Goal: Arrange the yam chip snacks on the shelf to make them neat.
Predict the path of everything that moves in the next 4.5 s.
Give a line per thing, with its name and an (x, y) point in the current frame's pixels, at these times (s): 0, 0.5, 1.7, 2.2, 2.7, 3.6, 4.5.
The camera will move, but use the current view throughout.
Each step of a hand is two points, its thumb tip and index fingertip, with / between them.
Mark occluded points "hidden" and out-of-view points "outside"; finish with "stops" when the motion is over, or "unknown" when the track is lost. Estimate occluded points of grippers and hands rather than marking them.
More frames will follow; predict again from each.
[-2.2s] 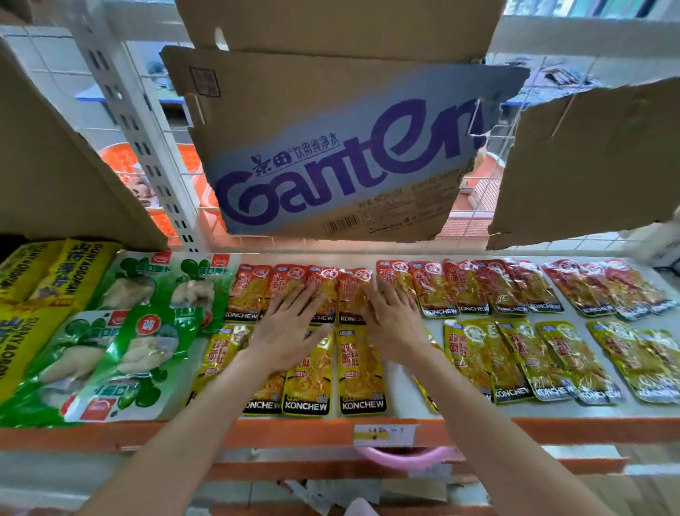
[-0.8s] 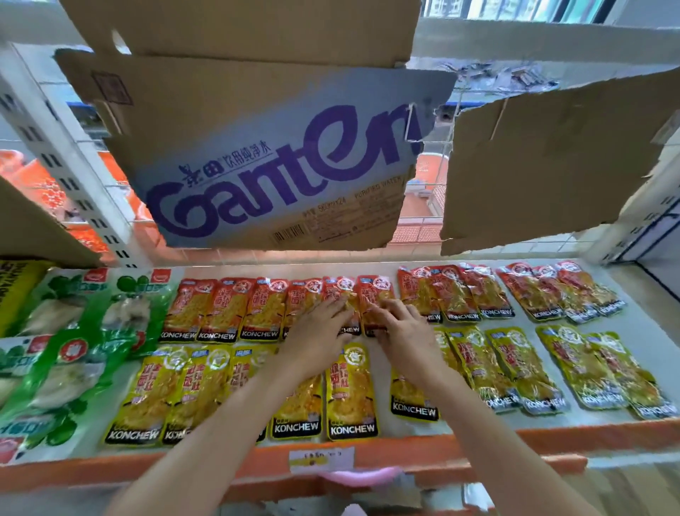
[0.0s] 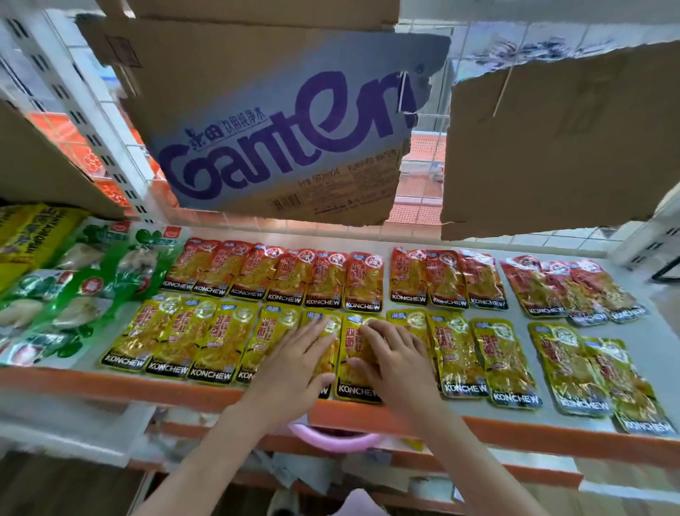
yellow Konchew snack packet: (414, 346) (419, 354) (401, 364) stops
yellow Konchew snack packet: (458, 355) (467, 357) (464, 369) (464, 369) (442, 367) (442, 368) (449, 367)
yellow Konchew snack packet: (505, 363) (505, 363) (505, 363) (505, 363) (505, 363) (489, 370) (493, 374)
left hand: (341, 366)/(339, 320) (389, 376)/(383, 323) (397, 298)/(399, 264) (404, 301)/(408, 270) (427, 368)/(424, 325) (441, 309)/(456, 283) (497, 369)/(479, 320)
right hand: (354, 342)/(360, 339) (417, 360)/(416, 344) (411, 302)/(408, 285) (432, 312)/(426, 299) (444, 374)/(440, 355) (480, 360)/(476, 355) (487, 308)/(481, 286)

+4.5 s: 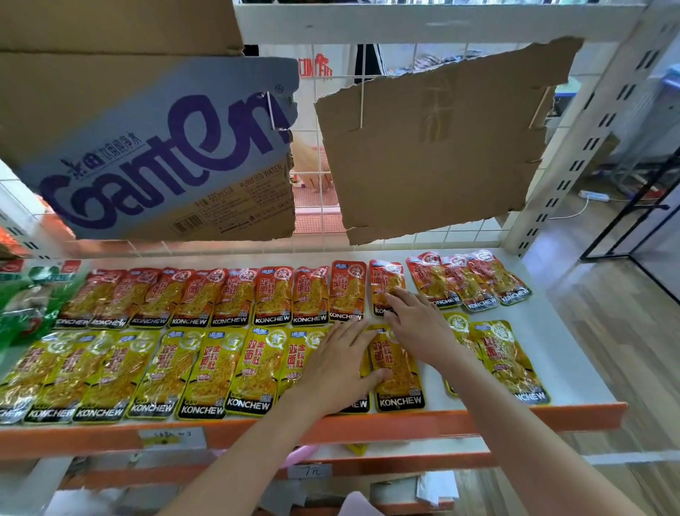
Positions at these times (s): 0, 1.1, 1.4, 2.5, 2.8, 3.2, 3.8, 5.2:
red Konchew snack packet: (432, 280) (414, 285) (417, 290) (417, 290) (417, 290) (417, 290) (416, 287) (422, 291)
yellow Konchew snack packet: (461, 349) (461, 349) (455, 353) (442, 363) (442, 363) (433, 363) (434, 372) (433, 365)
yellow Konchew snack packet: (510, 362) (510, 362) (510, 362) (503, 361) (484, 362) (476, 361) (483, 366) (481, 363)
left hand: (391, 364)/(378, 319) (384, 312)/(382, 285) (396, 323)/(396, 304) (425, 381)/(411, 339) (429, 374)/(426, 332) (458, 392)/(454, 343) (452, 301)/(452, 279) (454, 355)/(445, 322)
right hand: (385, 306)/(383, 286) (415, 313)/(409, 300) (442, 346)/(438, 320) (481, 360)/(470, 338) (480, 361)/(465, 335) (480, 363)/(463, 332) (460, 310)/(448, 294) (480, 349)/(468, 329)

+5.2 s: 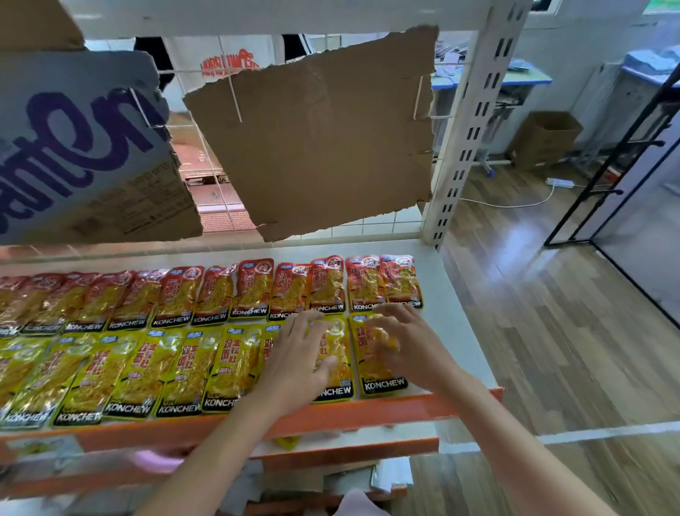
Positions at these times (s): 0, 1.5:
left hand: (339, 349)/(336, 316) (291, 361)/(288, 335)
right hand: (369, 341)/(363, 321) (308, 351)/(307, 327)

